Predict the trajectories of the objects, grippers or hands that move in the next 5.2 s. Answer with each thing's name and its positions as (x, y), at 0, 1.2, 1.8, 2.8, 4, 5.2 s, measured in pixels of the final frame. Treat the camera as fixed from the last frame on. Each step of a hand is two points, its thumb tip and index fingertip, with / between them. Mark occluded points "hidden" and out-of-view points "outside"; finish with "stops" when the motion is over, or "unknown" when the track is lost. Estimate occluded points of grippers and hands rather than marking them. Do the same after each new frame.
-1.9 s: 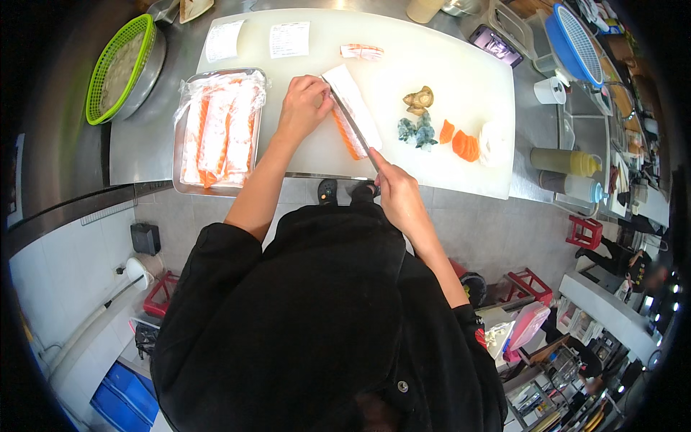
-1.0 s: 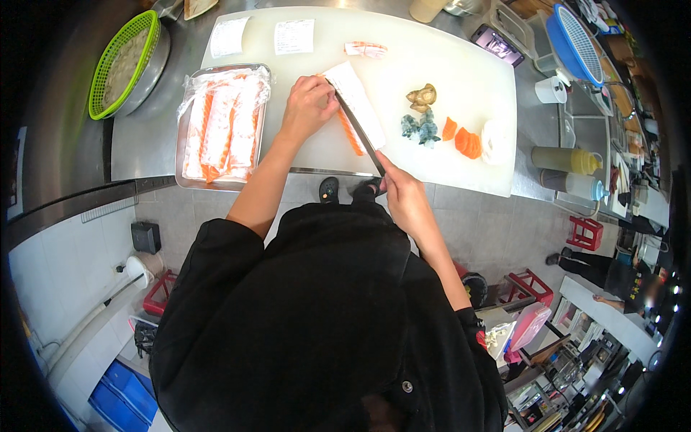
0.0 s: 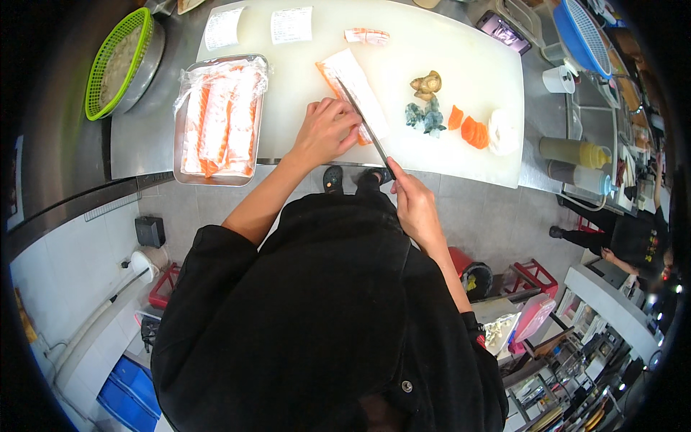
long knife with wooden handle: (376, 141) (376, 130) (381, 126) (393, 124) (389, 132) (456, 131)
salmon belly strip: (354, 95) (354, 95) (354, 95) (354, 95) (354, 95) (367, 82)
left hand: (355, 129)/(356, 124) (363, 130)/(364, 124) (366, 125)/(368, 122) (366, 131)/(376, 126) (365, 121)/(371, 115) (361, 96)/(358, 82)
right hand: (401, 185)/(389, 158) (402, 174)/(391, 146) (406, 173)/(395, 144) (416, 175)/(406, 147) (412, 177)/(402, 149) (463, 170)/(462, 145)

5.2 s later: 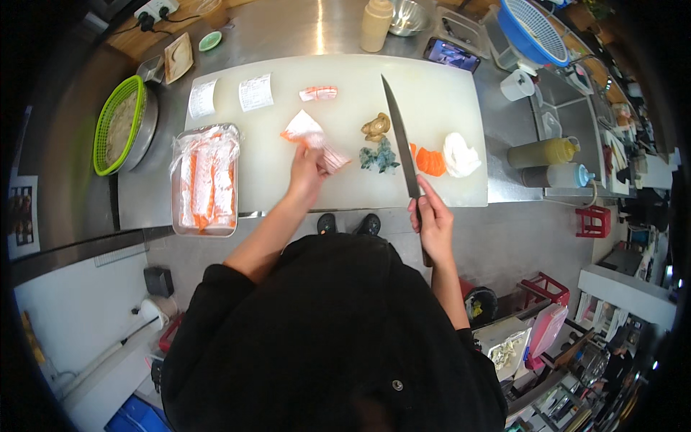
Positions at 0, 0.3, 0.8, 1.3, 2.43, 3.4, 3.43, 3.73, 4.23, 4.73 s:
long knife with wooden handle: (408, 164) (408, 166) (381, 191) (370, 196) (369, 231) (350, 192) (350, 193) (365, 251) (344, 200) (358, 249)
salmon belly strip: (313, 138) (310, 142) (318, 163) (305, 172) (256, 179) stops
left hand: (321, 148)/(320, 136) (296, 130)/(307, 131) (298, 163)/(299, 156) (280, 175)/(282, 167) (343, 174)/(343, 172) (337, 176)/(338, 173) (337, 176)/(338, 173) (330, 179)/(331, 174) (328, 179)/(329, 176) (323, 177)/(324, 173)
right hand: (421, 199)/(417, 176) (425, 200)/(419, 178) (393, 226)/(390, 205) (385, 243)/(381, 220) (381, 284)/(378, 254) (363, 245)/(359, 215) (363, 245)/(359, 215) (377, 302)/(373, 272) (358, 252)/(351, 221) (371, 297)/(367, 268)

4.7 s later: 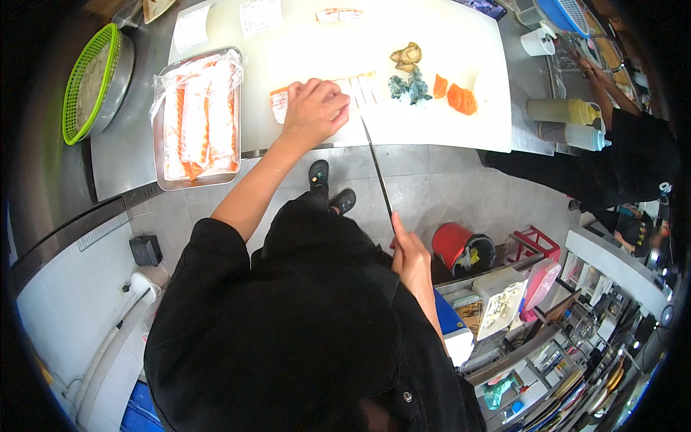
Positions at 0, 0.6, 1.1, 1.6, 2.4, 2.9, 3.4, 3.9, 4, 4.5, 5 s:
long knife with wooden handle: (383, 189) (363, 140) (358, 126) (365, 157) (360, 163) (346, 139) (341, 124) (386, 192) (400, 178) (460, 54) (402, 9)
salmon belly strip: (284, 103) (284, 103) (284, 103) (284, 103) (284, 103) (284, 103) (284, 103) (279, 101) (287, 96) (316, 101) (198, 132)
left hand: (341, 108)/(344, 103) (342, 110)/(344, 105) (342, 110)/(343, 105) (334, 113)/(335, 108) (335, 114)/(336, 108) (325, 117)/(327, 112) (327, 116)/(329, 110) (308, 109)/(307, 94) (307, 108)/(308, 91) (308, 116)/(306, 105) (196, 136)/(193, 125)
right hand: (397, 243)/(395, 211) (381, 198)/(372, 163) (373, 189)/(368, 153) (380, 215)/(377, 180) (381, 223)/(373, 188) (369, 200)/(360, 165) (364, 186)/(355, 149) (398, 246)/(399, 219) (410, 237)/(413, 210) (485, 94)/(487, 83) (437, 27)/(435, 18)

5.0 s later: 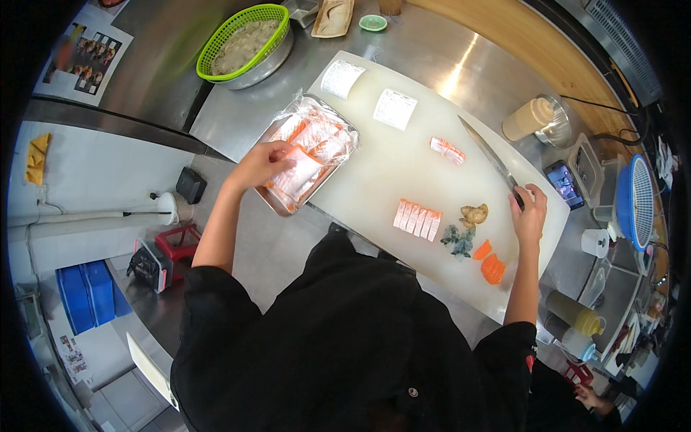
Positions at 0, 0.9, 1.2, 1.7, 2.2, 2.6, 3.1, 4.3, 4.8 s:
salmon belly strip: (296, 173) (273, 166) (273, 166) (273, 166) (283, 177) (273, 146) hidden hidden hidden
metal tray of salmon fillets: (304, 153) (304, 153) (304, 153) (304, 153) (298, 167) (290, 135) outside hidden hidden
plastic wrap of salmon tray: (318, 121) (311, 130) (303, 139) (291, 169) (303, 169) (296, 136) outside hidden hidden
left hand: (293, 167)/(296, 156) (293, 122)/(303, 116) (296, 123)/(305, 118) (242, 185)/(241, 182) (254, 159)/(274, 171) (250, 145)/(271, 145) outside unknown
right hand: (518, 196)/(520, 187) (307, 173)/(307, 165) (301, 190)/(297, 182) (309, 240)/(308, 235) (293, 225)/(312, 223) (300, 206)/(314, 188) (380, 185)/(394, 175) (374, 185)/(383, 180) (371, 182)/(377, 177)

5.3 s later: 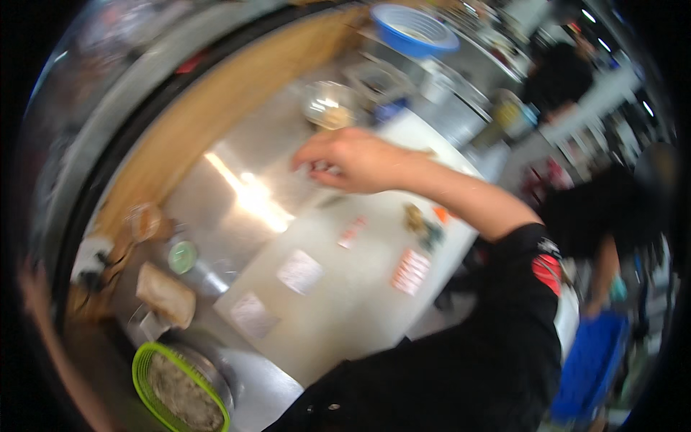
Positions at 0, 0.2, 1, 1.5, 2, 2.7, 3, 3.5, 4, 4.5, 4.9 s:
metal tray of scallops and surf clams: hidden (173, 21) (173, 21) (156, 38) (104, 66) (290, 275) (352, 381) (322, 375) (330, 369) (336, 379) (333, 376)
plastic wrap of scallop tray: hidden hidden hidden hidden hidden (288, 297) (352, 377) (317, 361) (326, 355) (332, 366) (328, 361)
sliding glass door of display case: (150, 27) (150, 27) (43, 159) (50, 155) (50, 155) hidden hidden hidden hidden hidden hidden
left hand: (44, 262)/(35, 249) (131, 337)/(121, 321) (206, 380)/(199, 374) (227, 370)/(217, 366) (231, 362)/(221, 356) (285, 398)/(275, 353) (337, 407)/(327, 382) (308, 410)/(303, 399) (302, 386)/(284, 375) (319, 404)/(329, 385) (324, 400)/(327, 384)
right hand: (324, 172)/(309, 163) (255, 33)/(244, 25) (71, 100)/(73, 80) (121, 72)/(126, 54) (98, 69)/(107, 53) (382, 312)/(395, 303) (408, 383)/(391, 354) (382, 355)/(375, 347) (385, 349)/(380, 347) (379, 352)/(364, 353) (380, 358)/(367, 359)

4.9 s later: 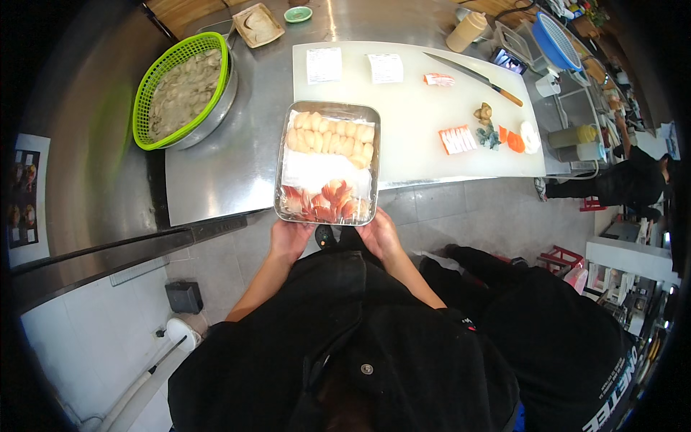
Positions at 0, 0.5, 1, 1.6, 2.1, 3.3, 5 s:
plastic wrap of scallop tray: (328, 163) (332, 164) (344, 172) (335, 138) (323, 131) stops
red surf clam slice: hidden hidden hidden (357, 193) (355, 188) (367, 166) (414, 163)
red surf clam slice: hidden hidden hidden (346, 194) (347, 185) (350, 165) (378, 133)
left hand: (285, 204)/(301, 194) (283, 208)/(298, 196) (308, 220)/(301, 227) (289, 151)/(279, 145) (348, 194)/(342, 181) (348, 164)/(352, 159) (378, 140)/(375, 141)
right hand: (371, 203)/(358, 198) (378, 200)/(371, 197) (403, 199)/(404, 197) (397, 158)/(395, 147) (362, 184)/(354, 178) (375, 172)/(371, 160) (413, 166)/(414, 160)

